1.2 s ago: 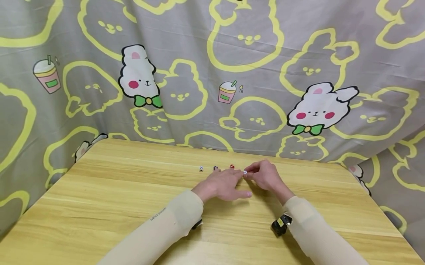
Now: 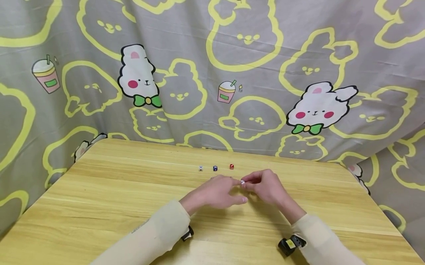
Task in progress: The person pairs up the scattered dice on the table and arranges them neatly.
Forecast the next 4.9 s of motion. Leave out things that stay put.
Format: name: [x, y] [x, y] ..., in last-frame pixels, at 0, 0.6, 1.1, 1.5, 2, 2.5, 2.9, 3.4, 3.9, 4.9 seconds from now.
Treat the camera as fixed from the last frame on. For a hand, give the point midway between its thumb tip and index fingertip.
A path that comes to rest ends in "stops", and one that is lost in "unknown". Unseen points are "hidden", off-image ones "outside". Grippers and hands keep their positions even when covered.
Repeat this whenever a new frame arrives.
white die: [242, 183] [235, 192] [224, 205] [221, 216] [221, 221] stops
left hand: [245, 192] [238, 199] [223, 210] [221, 221] [220, 227] stops
right hand: [243, 186] [235, 195] [223, 209] [220, 221] [221, 228] [221, 228] [222, 228] [222, 228] [222, 228] [229, 206]

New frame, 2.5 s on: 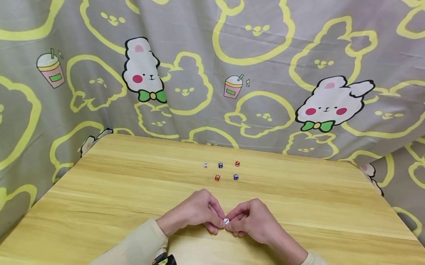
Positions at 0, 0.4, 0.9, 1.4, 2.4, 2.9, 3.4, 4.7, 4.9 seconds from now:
right hand: [226, 228] [227, 227] [227, 227] [227, 227] [234, 205] [230, 179] [223, 165] [208, 164] [207, 165]

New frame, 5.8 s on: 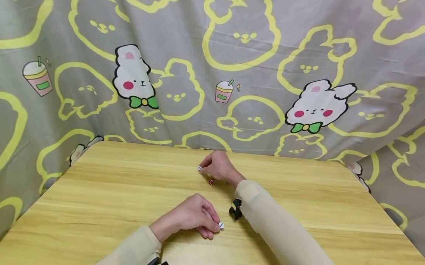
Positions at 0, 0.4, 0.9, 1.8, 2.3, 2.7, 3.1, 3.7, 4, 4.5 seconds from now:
white die: [200, 169] [202, 165] [211, 165] [221, 173] [226, 180] [226, 190] [227, 205] [226, 220] [227, 223] [226, 223]
right hand: [199, 171] [201, 167] [209, 167] [220, 175] [225, 184] [226, 193] [227, 210] [227, 227] [226, 230] [224, 230]

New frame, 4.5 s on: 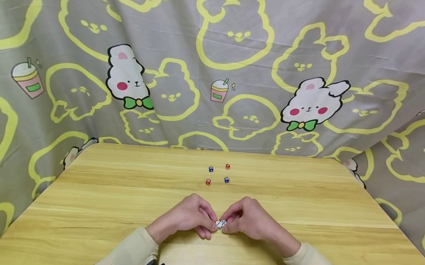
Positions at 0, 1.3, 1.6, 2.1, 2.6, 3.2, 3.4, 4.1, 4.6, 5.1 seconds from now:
left hand: [217, 228] [217, 228] [217, 227] [212, 214] [206, 196] [204, 183] [205, 182] [209, 183] stops

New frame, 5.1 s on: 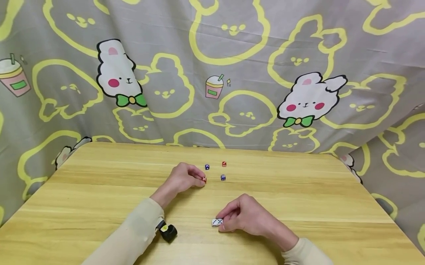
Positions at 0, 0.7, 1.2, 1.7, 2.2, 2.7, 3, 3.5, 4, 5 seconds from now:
red die: [204, 179] [203, 182] [205, 190] [209, 196] [210, 200] stops
left hand: [204, 182] [204, 186] [206, 193] [209, 200] [210, 205] [210, 207] stops

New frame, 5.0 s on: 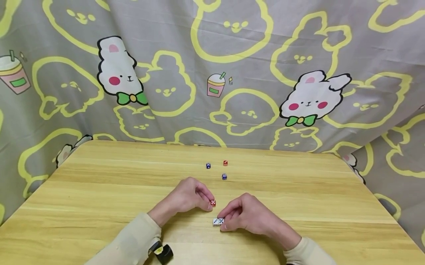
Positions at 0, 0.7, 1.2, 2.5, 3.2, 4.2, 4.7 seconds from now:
right hand: [220, 226] [222, 220] [228, 192] [228, 156] [227, 159] [224, 163] [225, 163]

